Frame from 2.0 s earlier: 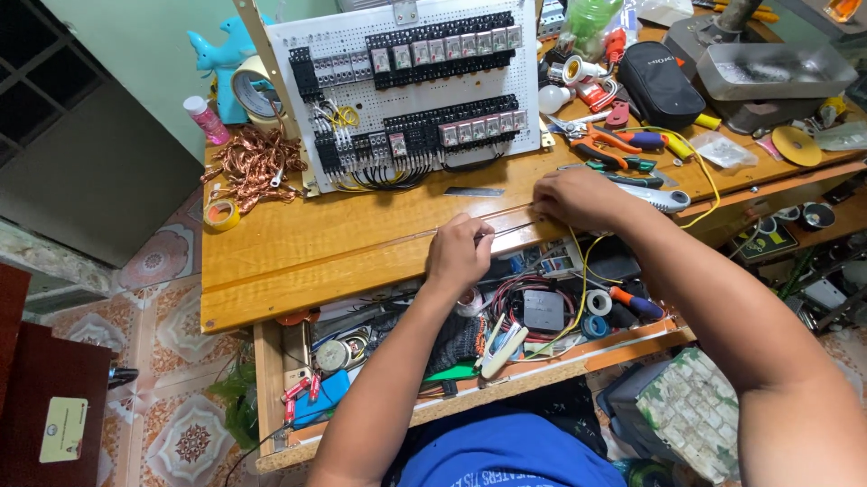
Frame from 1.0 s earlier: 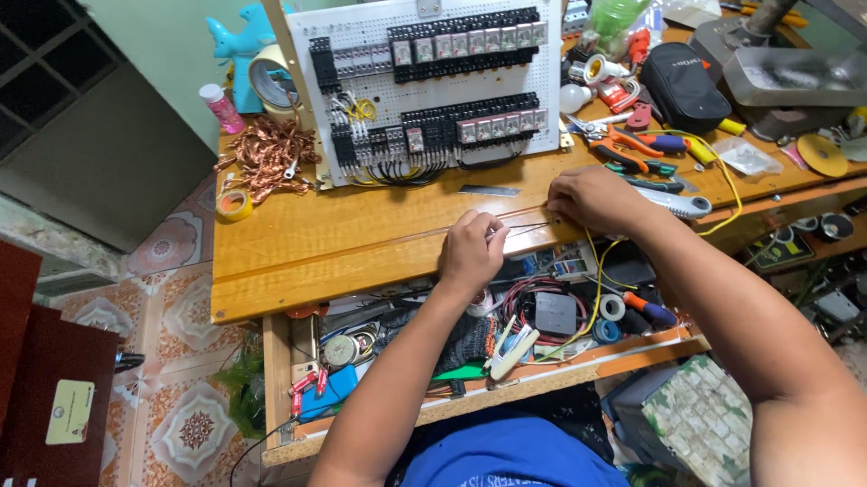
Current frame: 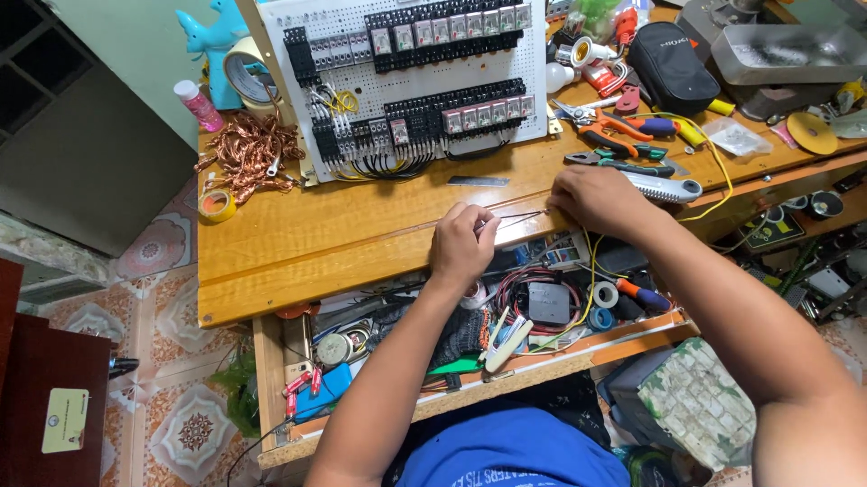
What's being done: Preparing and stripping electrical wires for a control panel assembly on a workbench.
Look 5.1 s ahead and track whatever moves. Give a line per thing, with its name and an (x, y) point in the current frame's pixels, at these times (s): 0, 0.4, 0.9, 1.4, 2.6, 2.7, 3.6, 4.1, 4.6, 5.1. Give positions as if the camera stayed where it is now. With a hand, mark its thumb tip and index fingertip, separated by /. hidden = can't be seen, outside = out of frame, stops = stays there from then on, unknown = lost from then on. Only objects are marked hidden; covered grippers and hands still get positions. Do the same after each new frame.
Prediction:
thin black wire: (515, 216) (516, 213) (525, 215) hidden hidden hidden hidden (512, 217) (506, 213) (471, 216)
left hand: (496, 223)/(488, 223) (502, 216)/(495, 218) (515, 216)/(511, 215) (541, 237)/(538, 231) (546, 269)/(556, 249) (560, 286)/(566, 264) (557, 295)/(560, 268) (485, 224)/(481, 222) (472, 218)/(466, 216) (406, 231)/(397, 230)
right hand: (554, 202)/(561, 194) (542, 226)/(551, 218) (532, 225)/(534, 222) (524, 260)/(547, 245) (531, 226)/(533, 213) (539, 237)/(529, 214) (539, 202)/(548, 199) (556, 214)/(560, 207) (549, 219)/(559, 216) (550, 217)/(560, 220)

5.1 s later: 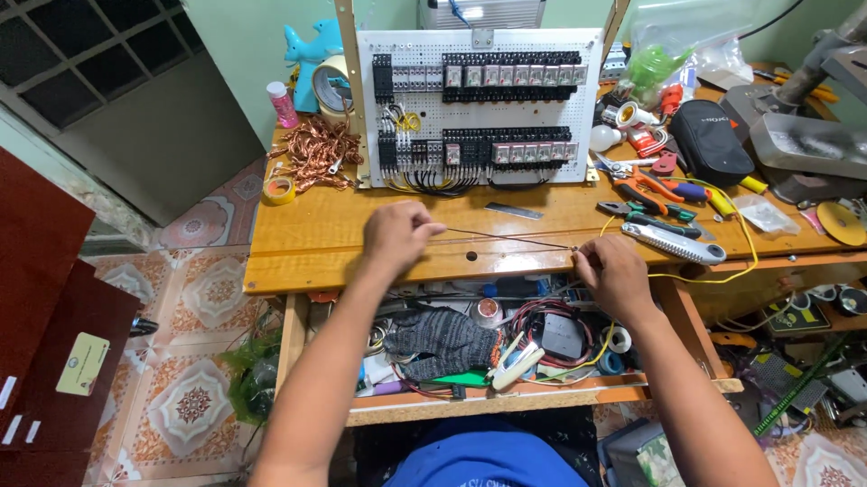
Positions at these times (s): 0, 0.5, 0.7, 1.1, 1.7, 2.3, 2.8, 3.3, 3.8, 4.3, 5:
thin black wire: (504, 238) (440, 243) (432, 247) (417, 255) stops
loose snap-off blade: (513, 211) (513, 211) (513, 211) (513, 211) (513, 211) (513, 211) (513, 211) (509, 215) (524, 205) (578, 270) (574, 261)
left hand: (443, 240)/(435, 238) (308, 236)/(299, 236) (293, 244)/(285, 243) (262, 259)/(254, 259) (258, 252)/(249, 262) stops
right hand: (576, 253)/(585, 257) (578, 254)/(586, 258) (578, 255)/(586, 258) (577, 254)/(586, 256) (661, 253)/(669, 225) (662, 246)/(663, 228) (579, 224)/(586, 211) (515, 221)/(521, 209) (528, 227)/(534, 217) (582, 275)/(580, 288) (579, 278)/(580, 275)

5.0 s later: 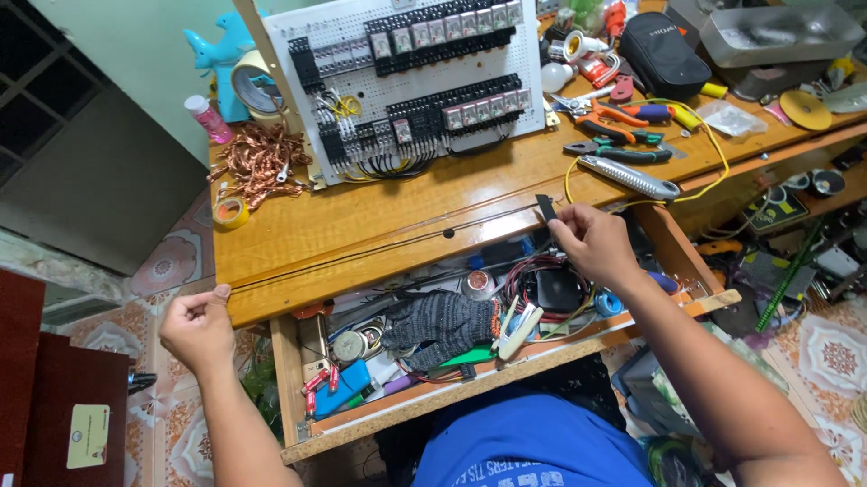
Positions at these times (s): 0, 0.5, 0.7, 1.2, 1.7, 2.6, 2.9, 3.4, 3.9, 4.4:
right hand: (555, 227)/(557, 224) (557, 224)/(555, 202) (557, 222)/(555, 201) (559, 222)/(556, 201) (560, 222)/(557, 201) (556, 224)/(555, 206) stops

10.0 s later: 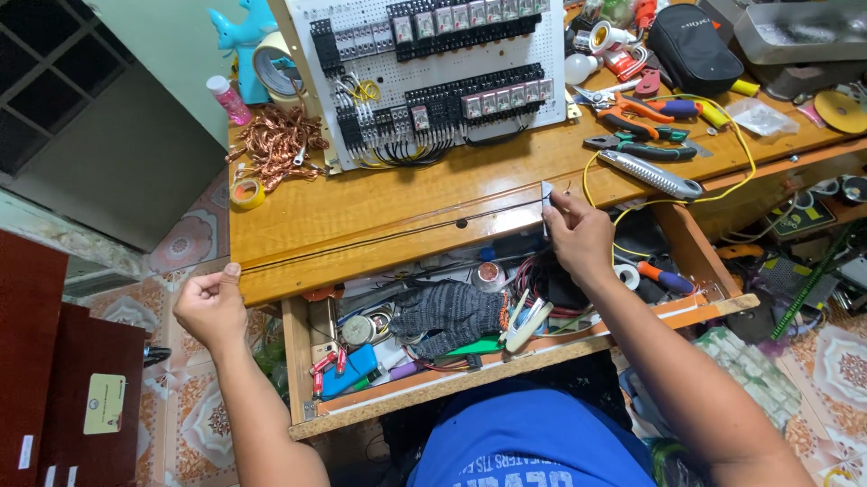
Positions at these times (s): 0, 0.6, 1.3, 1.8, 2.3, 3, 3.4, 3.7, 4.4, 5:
thin black wire: (400, 234) (397, 235) (397, 237) (398, 236) (383, 220) (396, 238) stops
loose snap-off blade: (547, 200) (502, 226) (545, 203) (542, 205) (543, 201) (537, 205) (533, 211) (530, 214) (531, 206) (524, 208)
right hand: (549, 211)/(551, 193) (504, 240)/(507, 218) (550, 211)/(551, 192) (541, 214)/(544, 197) (546, 210)/(548, 191) (538, 217)/(541, 198) (531, 223)/(535, 204) (529, 230)/(534, 211) (534, 217)/(537, 198) (528, 218)/(532, 198)

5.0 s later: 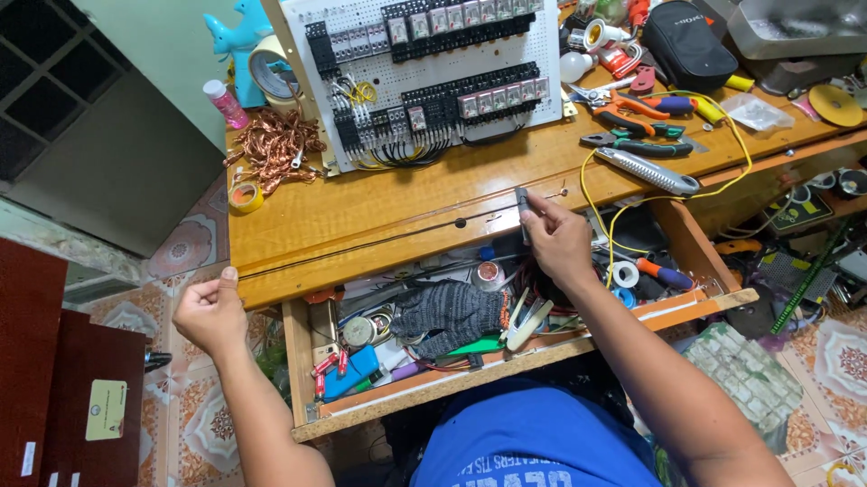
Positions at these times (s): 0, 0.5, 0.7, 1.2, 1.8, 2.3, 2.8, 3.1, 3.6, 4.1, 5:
thin black wire: (397, 237) (396, 237) (398, 239) (397, 237) (395, 239) (395, 238) (396, 239) (370, 246) (409, 238) (396, 239) (398, 245)
loose snap-off blade: (523, 206) (524, 207) (525, 209) (526, 199) (540, 174) (531, 173) (531, 173) (531, 173) (531, 173) (531, 173) (527, 168)
right hand: (528, 216)/(531, 196) (525, 219)/(531, 200) (525, 222)/(531, 204) (532, 211)/(532, 189) (556, 164)/(556, 158) (493, 240)/(492, 225) (478, 245)/(483, 242) (343, 239)/(345, 226) (192, 254)/(187, 252) (337, 190)/(325, 171) (544, 172)/(542, 171)

